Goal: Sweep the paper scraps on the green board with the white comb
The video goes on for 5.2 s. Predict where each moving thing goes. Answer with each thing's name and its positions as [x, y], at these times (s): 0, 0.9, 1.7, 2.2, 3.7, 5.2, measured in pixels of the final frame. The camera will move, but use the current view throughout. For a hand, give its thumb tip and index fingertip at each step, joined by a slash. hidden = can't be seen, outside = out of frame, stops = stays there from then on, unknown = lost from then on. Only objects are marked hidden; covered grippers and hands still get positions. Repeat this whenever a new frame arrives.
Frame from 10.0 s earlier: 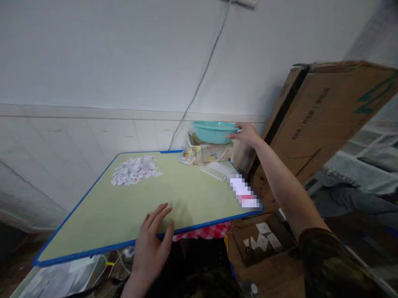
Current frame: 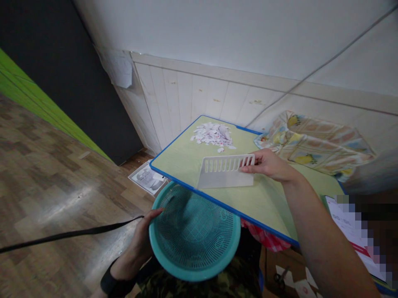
white slotted plastic comb: [227, 171] [252, 142] [246, 141] [240, 143] [236, 147] [238, 195]
right hand: [241, 172]/[237, 170] [260, 146]/[261, 145] [254, 146]/[255, 148] [250, 148]/[249, 149] [246, 151]/[246, 151] [254, 203]/[244, 200]

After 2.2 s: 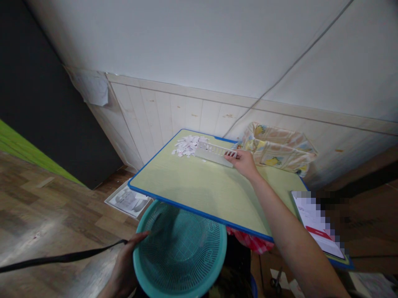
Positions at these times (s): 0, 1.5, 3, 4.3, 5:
teal plastic colander basket: [180, 248] [180, 248] [180, 241] [175, 240] [173, 242]
white slotted plastic comb: [216, 153] [213, 157] [215, 204] [204, 199] [192, 153]
left hand: [153, 236]/[150, 233] [154, 235]/[152, 233] [151, 232]/[153, 231] [144, 232]/[148, 232] [145, 231]/[147, 232]
right hand: [225, 158]/[225, 158] [221, 160]/[222, 160] [230, 209]/[220, 208] [218, 204]/[210, 204] [201, 157]/[203, 161]

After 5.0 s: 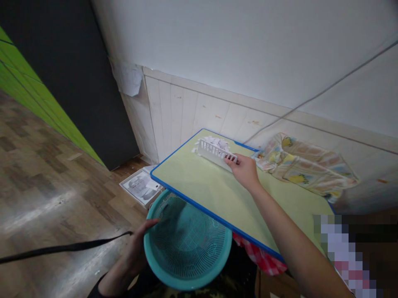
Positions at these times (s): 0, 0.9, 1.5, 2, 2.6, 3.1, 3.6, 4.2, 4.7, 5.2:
white slotted plastic comb: [217, 155] [216, 157] [218, 174] [228, 179] [236, 209] [236, 202] [228, 203] [222, 208] [228, 144] [227, 150]
left hand: [162, 221]/[166, 223] [162, 222]/[163, 221] [160, 220]/[166, 212] [161, 221]/[162, 220] [163, 221]/[168, 220] [160, 221]/[166, 223] [160, 220]/[163, 221] [158, 219]/[162, 220] [164, 221]/[169, 213] [164, 221]/[167, 215]
right hand: [226, 160]/[226, 164] [227, 162]/[225, 161] [230, 175]/[228, 174] [240, 184]/[236, 182] [251, 216]/[242, 214] [249, 211]/[241, 208] [241, 210]/[235, 208] [237, 214]/[229, 212] [236, 150]/[235, 153] [237, 151]/[237, 150]

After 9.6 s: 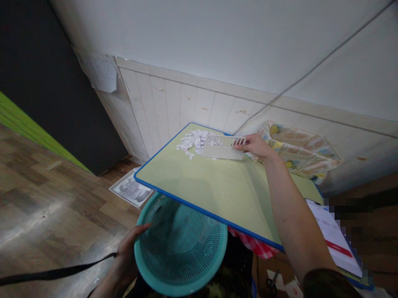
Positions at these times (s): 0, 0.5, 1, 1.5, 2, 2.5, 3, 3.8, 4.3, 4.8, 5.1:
white slotted plastic comb: [224, 147] [223, 147] [220, 146] [219, 147] [220, 146] [227, 144] [222, 146] [221, 146] [225, 153] [222, 157] [221, 154]
right hand: [234, 149]/[234, 147] [232, 149]/[233, 146] [230, 148]/[231, 147] [229, 149]/[229, 147] [230, 147]/[231, 147] [236, 145]/[237, 145] [231, 148]/[233, 147] [230, 150]/[230, 147] [233, 159]/[234, 159] [232, 161]/[230, 160] [230, 161]/[229, 160]

